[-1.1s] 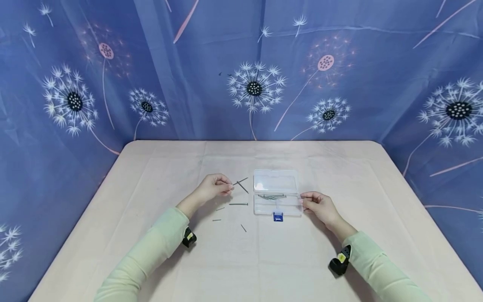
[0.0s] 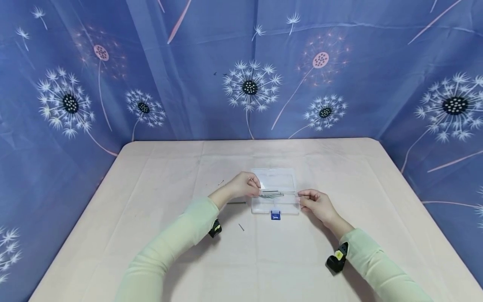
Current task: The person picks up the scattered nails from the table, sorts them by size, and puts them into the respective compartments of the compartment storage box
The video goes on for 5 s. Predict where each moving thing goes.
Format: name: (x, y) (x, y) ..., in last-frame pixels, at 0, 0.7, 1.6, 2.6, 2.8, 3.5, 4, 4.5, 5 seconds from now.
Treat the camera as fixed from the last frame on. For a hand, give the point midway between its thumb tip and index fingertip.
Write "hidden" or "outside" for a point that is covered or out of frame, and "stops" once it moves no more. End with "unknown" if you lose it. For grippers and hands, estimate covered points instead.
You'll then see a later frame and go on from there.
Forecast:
left hand: (262, 191) (261, 192) (244, 181) (238, 182) (238, 182) (237, 184) (237, 186) (235, 189) (233, 189)

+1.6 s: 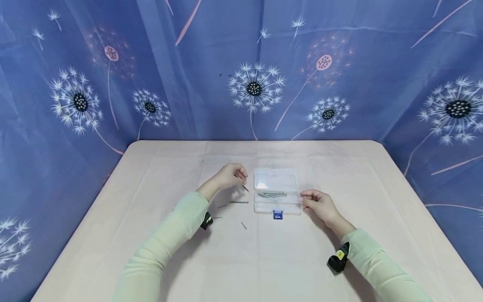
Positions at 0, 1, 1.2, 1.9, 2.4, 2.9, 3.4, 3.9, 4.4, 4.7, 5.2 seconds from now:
long metal nail: (244, 187) (243, 185) (244, 186) (246, 186) (245, 187) (242, 192) (241, 191) (247, 185) (262, 184) (270, 188) (276, 193)
left hand: (247, 180) (241, 181) (241, 182) (240, 183) (240, 185) (238, 189) (236, 189) (243, 185) (258, 185) (265, 187) (272, 192)

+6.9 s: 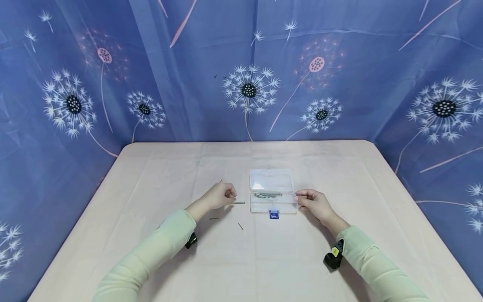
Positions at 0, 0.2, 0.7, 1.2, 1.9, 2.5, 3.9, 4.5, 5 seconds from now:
long metal nail: (237, 203) (237, 203) (237, 202) (238, 203) (235, 194) (246, 189) (274, 192) (274, 194) hidden
left hand: (237, 200) (235, 202) (234, 204) (233, 204) (231, 193) (241, 190) (270, 191) (266, 191) (253, 186)

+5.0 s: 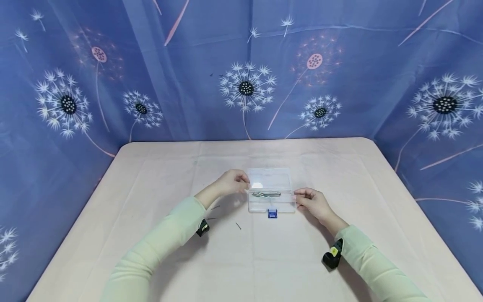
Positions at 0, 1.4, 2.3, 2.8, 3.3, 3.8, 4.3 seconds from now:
short metal nail: hidden (218, 180) (220, 182) (223, 179) (234, 182) (251, 190) (258, 198)
left hand: (251, 186) (220, 180) (219, 183) (222, 179) (233, 182) (252, 192) (259, 198)

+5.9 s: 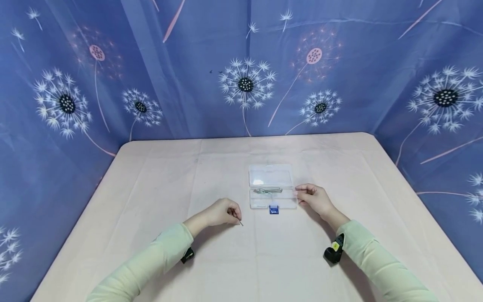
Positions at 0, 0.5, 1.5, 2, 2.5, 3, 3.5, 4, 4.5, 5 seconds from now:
short metal nail: (241, 222) (242, 223) (244, 202) (254, 199) (259, 198) (255, 200) hidden hidden hidden hidden
left hand: (242, 222) (242, 222) (244, 203) (254, 196) (261, 194) (257, 194) (239, 198) (221, 207) (214, 216) (213, 217)

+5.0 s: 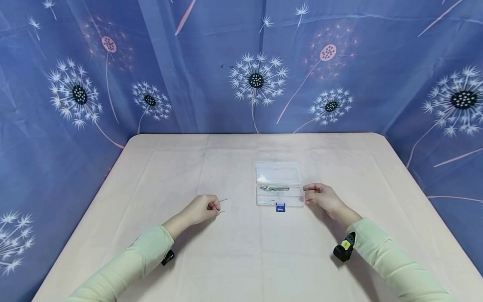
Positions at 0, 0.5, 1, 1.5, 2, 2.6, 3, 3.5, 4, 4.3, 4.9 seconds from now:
short metal nail: (221, 211) (224, 208) (233, 206) (248, 195) (258, 190) (262, 196) stops
left hand: (219, 212) (224, 207) (232, 202) (247, 192) (259, 186) (262, 188) (253, 190) (233, 192) (223, 198) (222, 202) (221, 202)

